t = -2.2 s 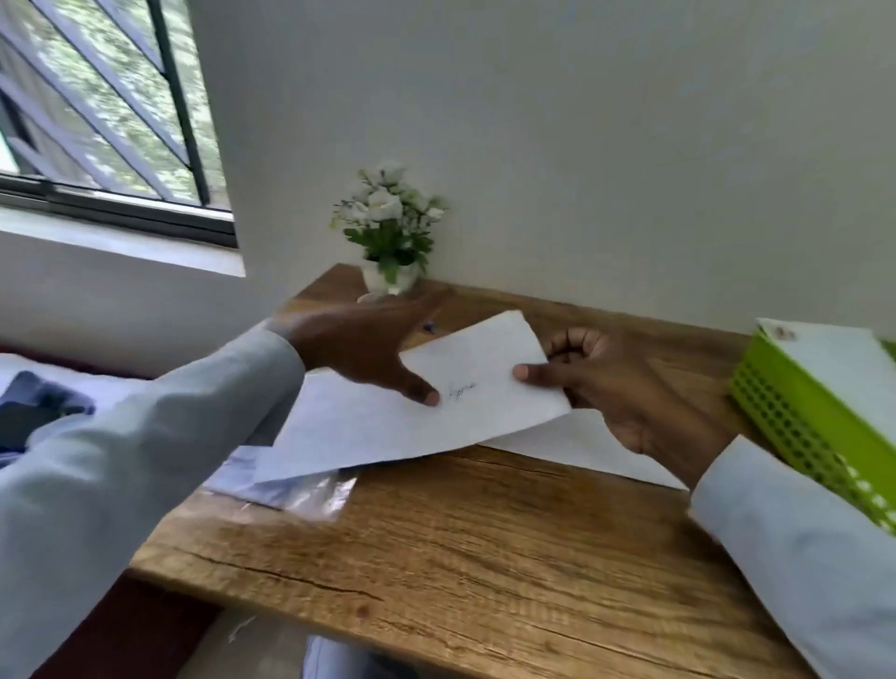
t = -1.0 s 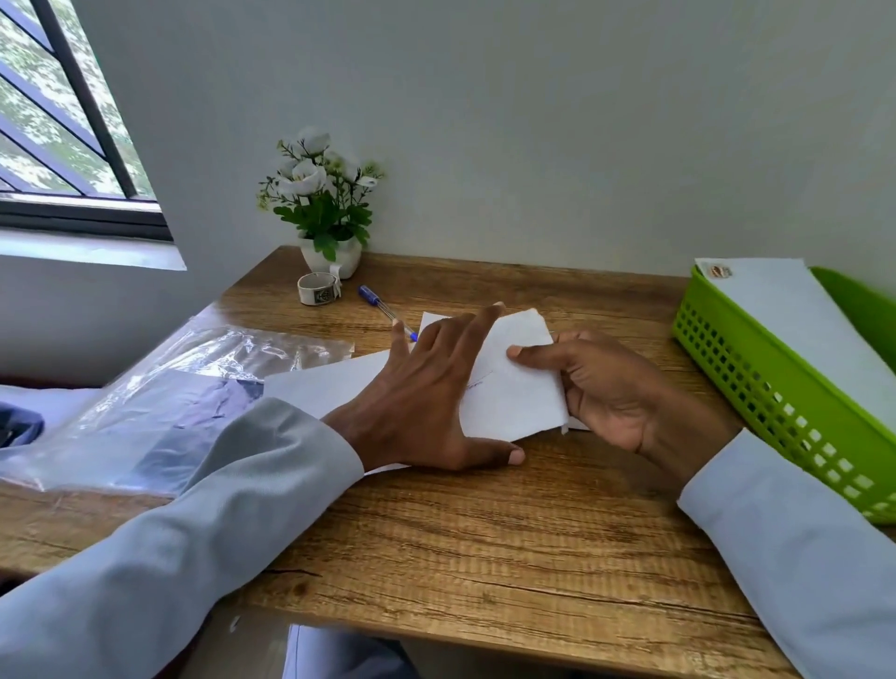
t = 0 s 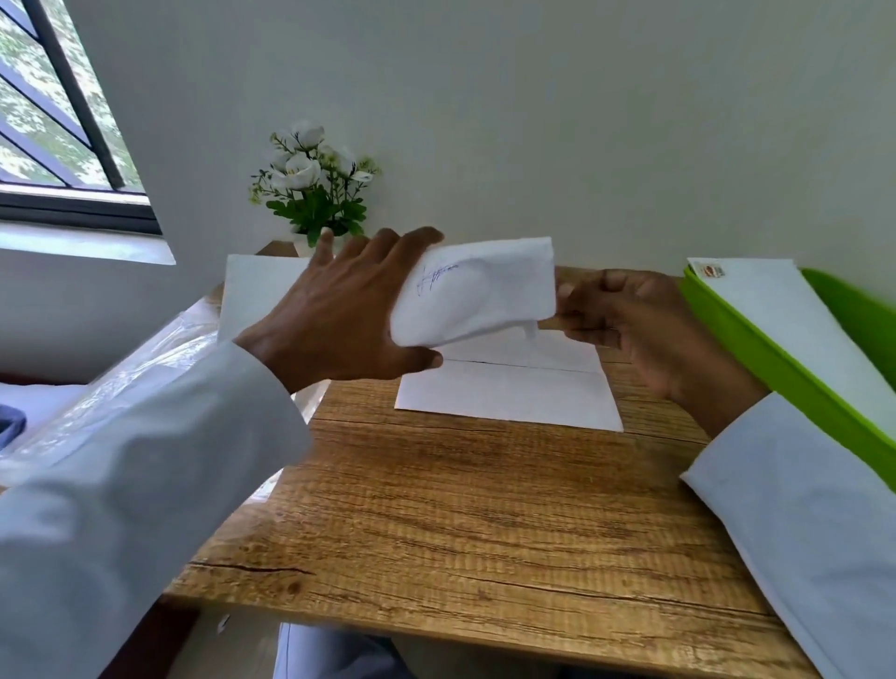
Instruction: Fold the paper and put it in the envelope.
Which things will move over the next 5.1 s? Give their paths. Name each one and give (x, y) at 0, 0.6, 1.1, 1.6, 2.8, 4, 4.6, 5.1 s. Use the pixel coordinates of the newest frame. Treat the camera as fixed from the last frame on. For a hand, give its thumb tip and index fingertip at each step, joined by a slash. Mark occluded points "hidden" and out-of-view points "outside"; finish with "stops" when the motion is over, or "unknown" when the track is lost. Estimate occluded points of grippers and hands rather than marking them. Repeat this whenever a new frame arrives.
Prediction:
white signed envelope: (399, 297) (353, 332) (352, 341) (348, 361) (348, 361) (343, 355) (344, 354) (329, 351)
folded white paper sheet: (507, 378) (512, 378) (537, 373) (580, 282) (529, 316) (585, 302) (575, 318) (577, 313)
left hand: (444, 362)/(434, 234) (393, 378)/(392, 284) (382, 400)/(386, 287) (439, 341)/(428, 237) (432, 292)/(450, 291) (460, 370)/(449, 267) (457, 377)/(447, 283) (488, 389)/(475, 289)
right hand: (564, 289)/(560, 292) (540, 371)/(558, 326) (585, 391)/(583, 352) (646, 301)/(651, 269) (643, 286)/(621, 283) (635, 319)/(653, 297) (624, 325)/(634, 301) (631, 327)/(644, 303)

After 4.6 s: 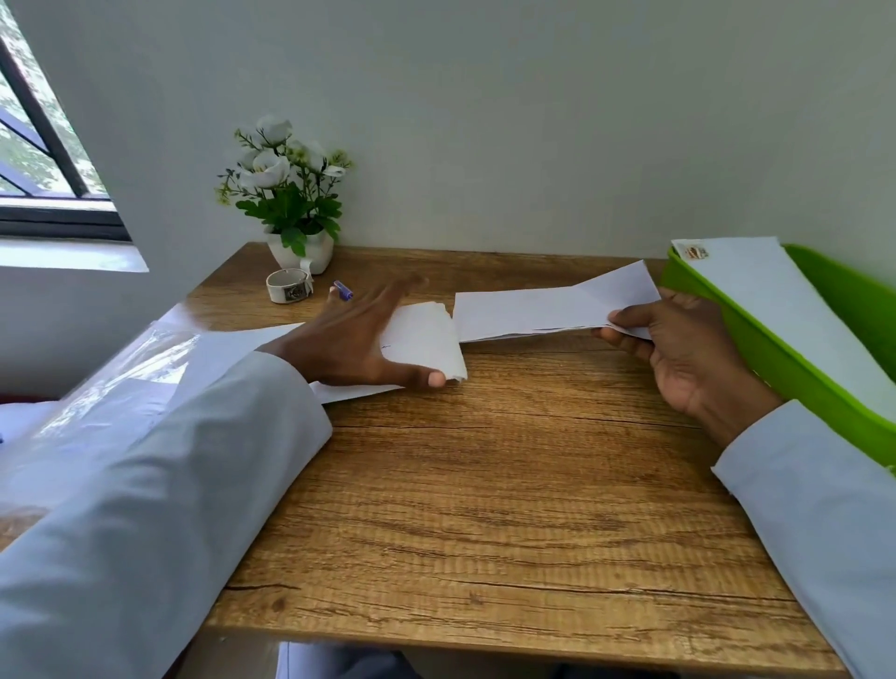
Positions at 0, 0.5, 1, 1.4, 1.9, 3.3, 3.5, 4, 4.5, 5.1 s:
white signed envelope: (322, 357) (307, 355) (309, 363) (305, 367) (303, 357) (302, 352) (302, 357) (319, 356) (324, 360) (395, 377)
folded white paper sheet: (557, 308) (559, 303) (561, 313) (561, 314) (565, 316) (555, 302) (539, 318) (558, 305) (512, 326) (538, 312)
left hand: (439, 375)/(426, 278) (473, 385)/(455, 283) (486, 367)/(459, 302) (451, 324)/(450, 326) (470, 331)/(426, 354) (429, 333)/(429, 348) (429, 321)/(431, 344) (463, 332)/(450, 349) (468, 316)/(457, 338) (515, 299)/(506, 323)
right hand: (607, 312)/(616, 287) (614, 314)/(626, 289) (616, 318)/(624, 292) (616, 320)/(628, 291) (616, 321)/(628, 291) (612, 308)/(618, 279) (600, 314)/(604, 288) (607, 292)/(620, 272) (573, 299)/(581, 282) (553, 308)/(573, 292)

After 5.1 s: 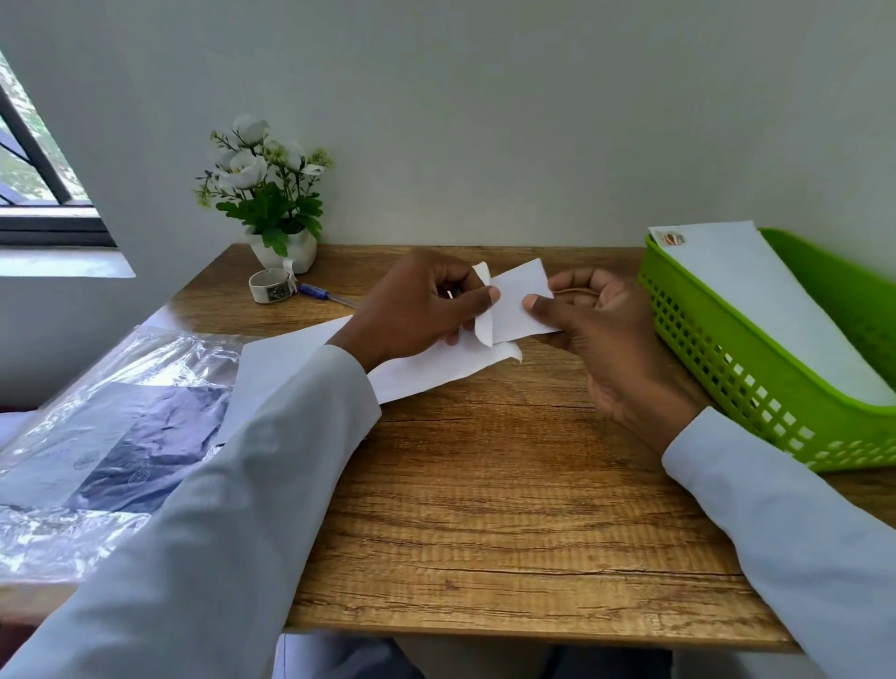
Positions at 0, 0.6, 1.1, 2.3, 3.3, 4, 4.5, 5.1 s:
white signed envelope: (375, 371) (398, 373) (472, 306) (504, 427) (508, 440) (454, 434) (516, 435) (468, 350)
left hand: (492, 290)/(484, 314) (512, 283)/(503, 308) (518, 202)/(564, 241) (443, 283)/(450, 269) (483, 298)/(477, 302) (428, 269)/(418, 283) (428, 254)/(431, 261) (359, 208)/(355, 218)
right hand: (530, 298)/(549, 281) (522, 302)/(511, 292) (553, 269)/(525, 239) (529, 270)/(518, 259) (489, 294)/(487, 296) (522, 300)/(526, 294) (430, 290)/(421, 285) (517, 327)/(502, 311)

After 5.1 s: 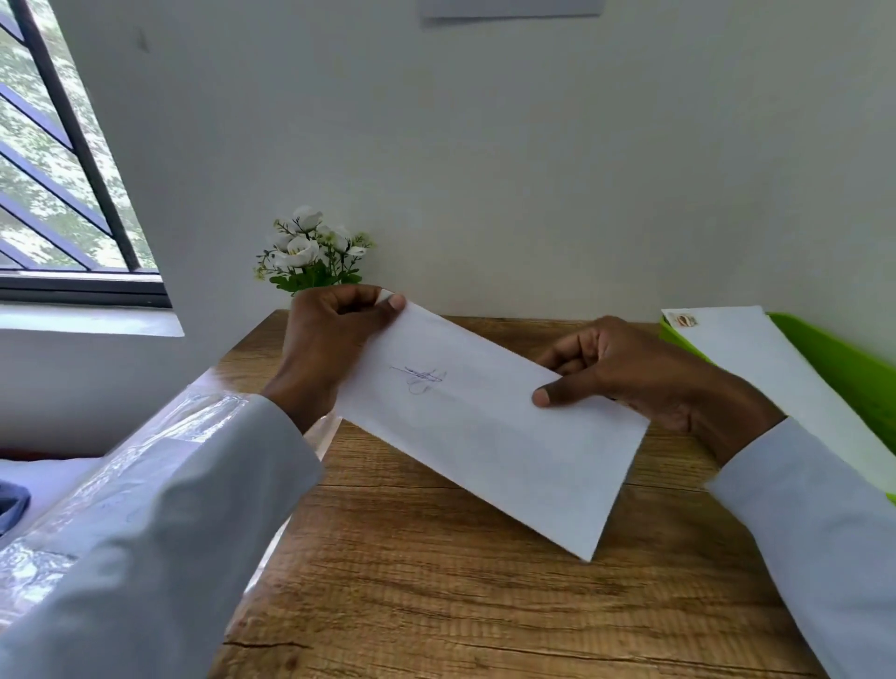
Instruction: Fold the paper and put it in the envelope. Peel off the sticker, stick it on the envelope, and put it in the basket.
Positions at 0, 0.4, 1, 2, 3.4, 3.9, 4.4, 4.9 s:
white signed envelope: (493, 420) (461, 439) (453, 475) stops
small stamp sticker: hidden hidden hidden hidden (314, 356) (313, 357) (318, 353) (398, 332)
left hand: (402, 293)/(397, 301) (352, 386)/(351, 376) (323, 383)/(326, 383) (289, 365)/(311, 354) (295, 359)/(311, 350) (295, 358)/(310, 349) (294, 361)/(309, 351) (311, 330)/(338, 303)
right hand: (541, 403)/(526, 386) (563, 406)/(559, 391) (518, 377)/(521, 365) (345, 350)/(330, 328) (322, 356)/(314, 345) (323, 361)/(315, 351) (326, 353)/(325, 346) (400, 332)/(403, 321)

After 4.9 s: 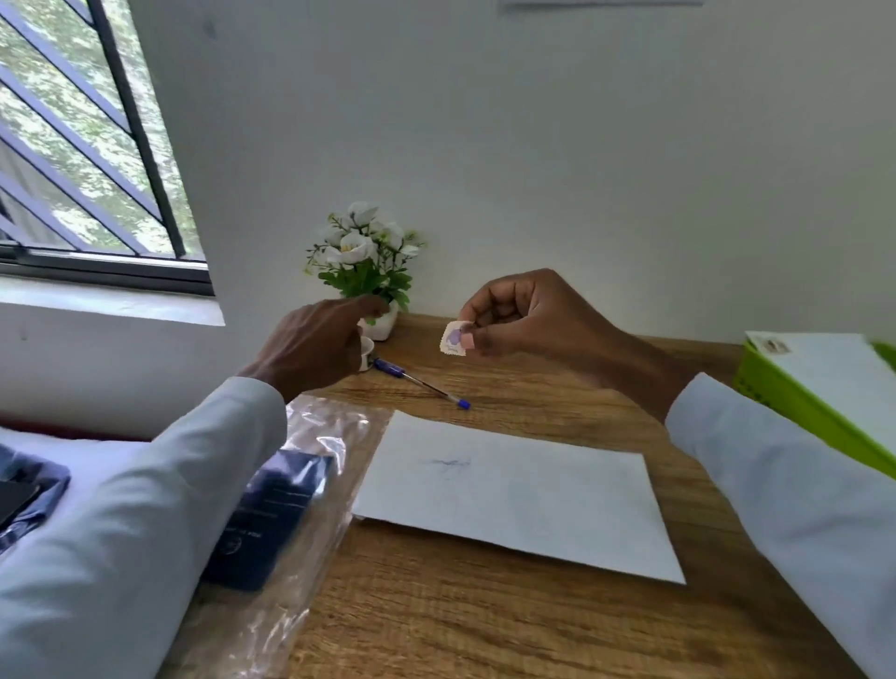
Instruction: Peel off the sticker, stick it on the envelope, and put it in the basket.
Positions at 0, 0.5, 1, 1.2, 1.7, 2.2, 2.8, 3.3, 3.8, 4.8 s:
white signed envelope: (515, 494) (515, 494) (515, 494) (515, 494) (515, 494) (515, 494) (496, 488) (550, 431) (721, 286) outside
small stamp sticker: (455, 337) (604, 420) (617, 454) (613, 458) (614, 457) (617, 456) (618, 460) (678, 372) outside hidden
left hand: (355, 329)/(383, 301) (583, 386)/(584, 407) (609, 455)/(606, 433) (605, 454)/(597, 435) (610, 445)/(603, 444) (603, 444)/(600, 445) (572, 453)/(556, 436) (548, 389)/(535, 379) (631, 299)/(627, 302) (799, 256)/(722, 162)
right hand: (459, 339)/(460, 326) (602, 425)/(603, 418) (615, 458)/(624, 440) (619, 462)/(628, 439) (611, 456)/(626, 438) (598, 455)/(625, 446) (613, 463)/(634, 445) (661, 383)/(650, 373) (849, 304)/(872, 291) outside

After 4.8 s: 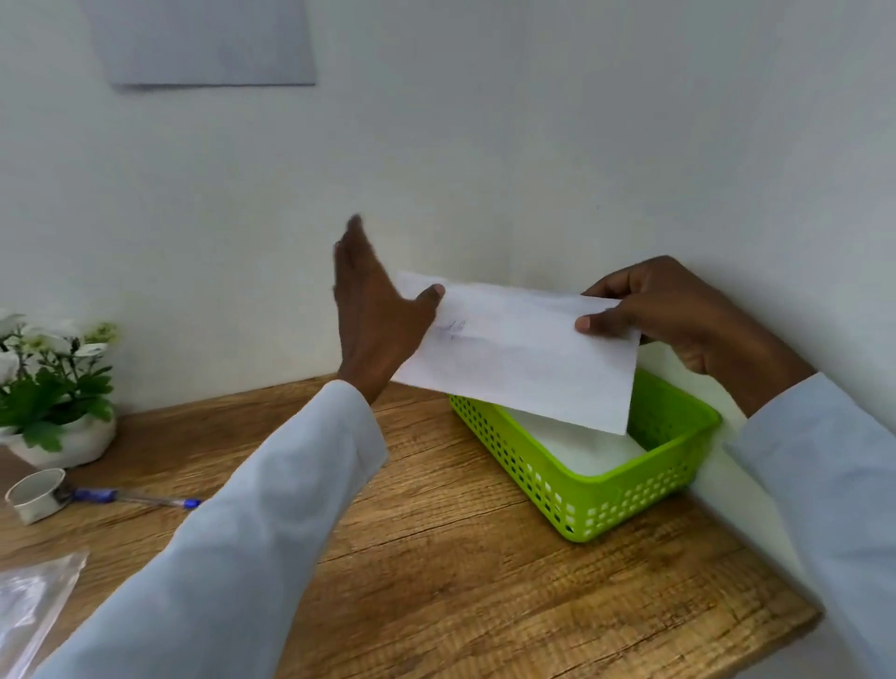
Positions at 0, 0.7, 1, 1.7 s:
white signed envelope: (515, 350) (481, 275) (517, 260) (549, 391)
small stamp sticker: hidden (469, 158) (456, 163) (461, 342)
left hand: (436, 285)/(358, 220) (432, 256)/(438, 251) (469, 268)/(470, 256) (494, 382)/(457, 330)
right hand: (579, 330)/(576, 308) (574, 252)/(568, 251) (578, 237)/(574, 236) (567, 363)/(567, 360)

